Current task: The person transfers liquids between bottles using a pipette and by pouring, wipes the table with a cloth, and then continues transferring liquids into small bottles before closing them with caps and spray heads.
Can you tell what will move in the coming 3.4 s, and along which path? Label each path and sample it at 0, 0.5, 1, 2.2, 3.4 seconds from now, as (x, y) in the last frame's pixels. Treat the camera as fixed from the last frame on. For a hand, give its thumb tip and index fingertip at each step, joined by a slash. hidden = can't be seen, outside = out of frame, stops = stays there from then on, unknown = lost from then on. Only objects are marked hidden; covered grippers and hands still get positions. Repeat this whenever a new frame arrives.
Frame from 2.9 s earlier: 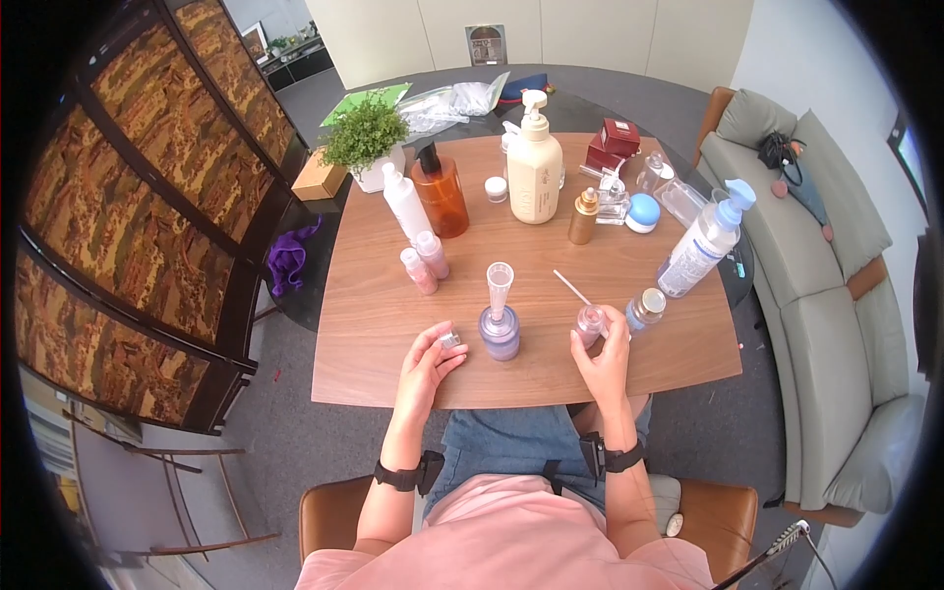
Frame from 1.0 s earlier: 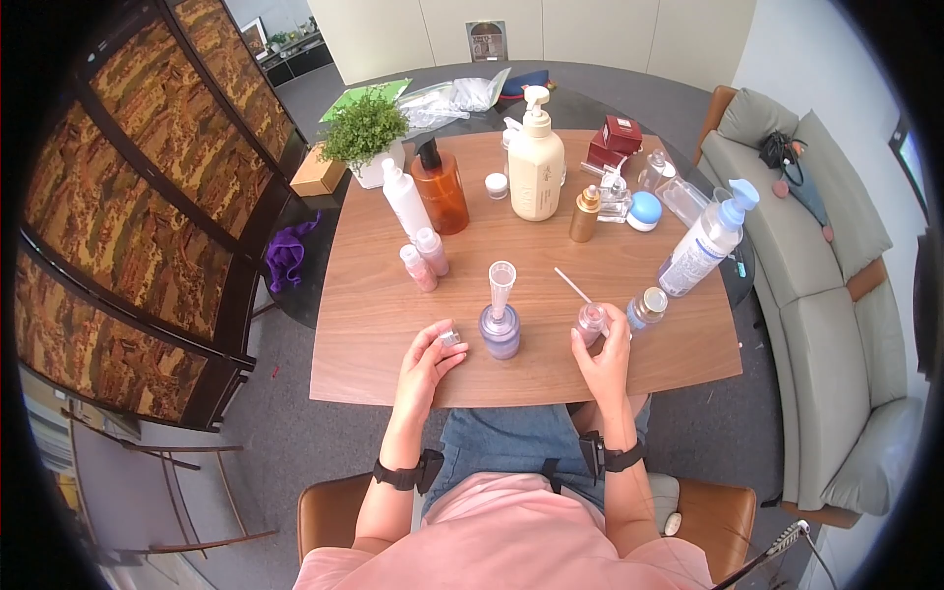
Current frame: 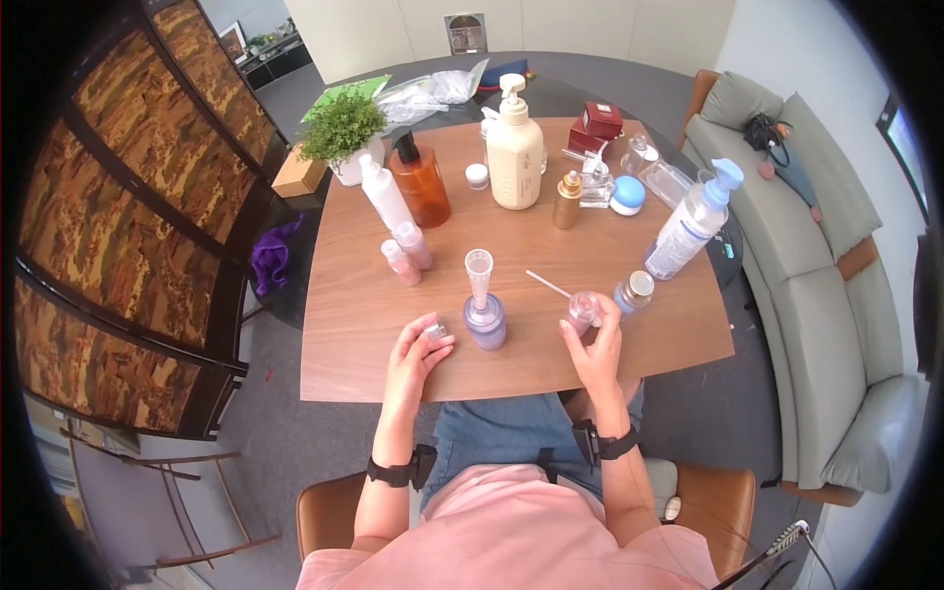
small clear bottle of pink liquid: (581, 313) (583, 314) (556, 280) (540, 251) (535, 243)
right hand: (560, 324)/(588, 295) (558, 327)/(592, 286) (536, 307)/(559, 249) (549, 277)/(530, 220) (558, 269)/(517, 220)

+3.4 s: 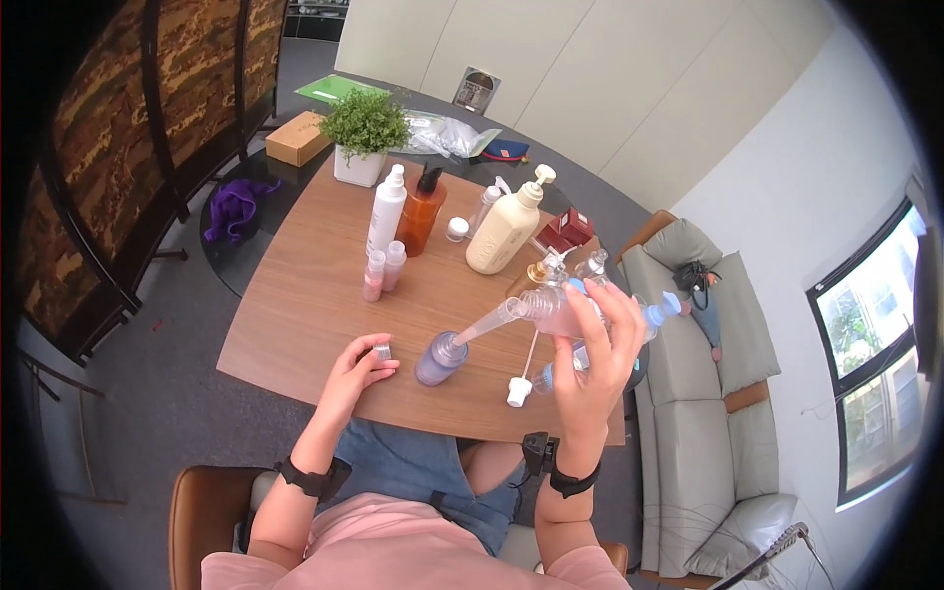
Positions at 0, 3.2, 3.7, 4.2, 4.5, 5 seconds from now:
small clear bottle of pink liquid: (559, 310) hidden (560, 312) (556, 343) (492, 371) (496, 368)

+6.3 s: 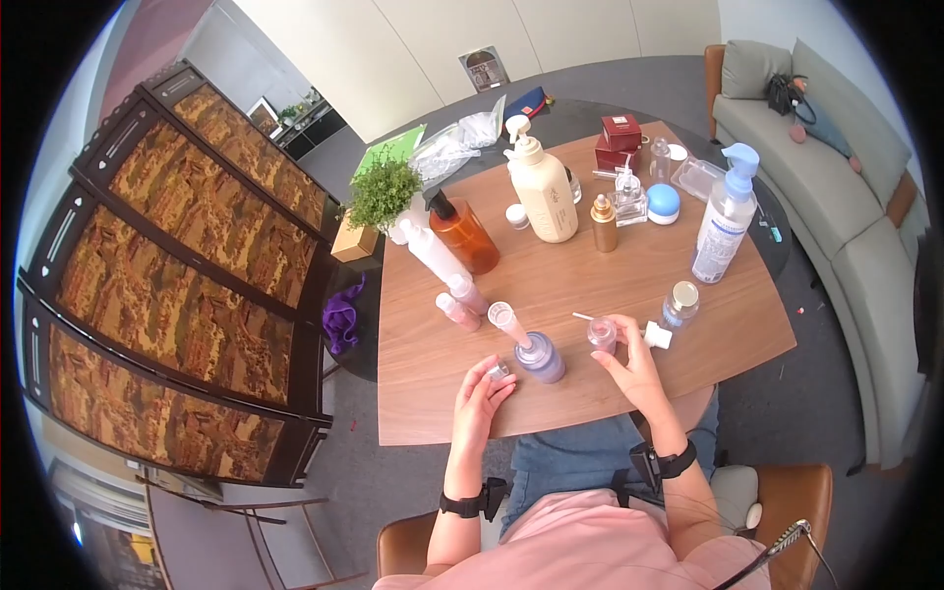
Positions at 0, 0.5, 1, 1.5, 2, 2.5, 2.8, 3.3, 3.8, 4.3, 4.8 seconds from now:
small clear bottle of pink liquid: hidden (601, 337) (602, 338) (602, 338) (602, 337) (602, 337) (603, 337) (603, 338) (587, 309) (552, 285) (547, 284)

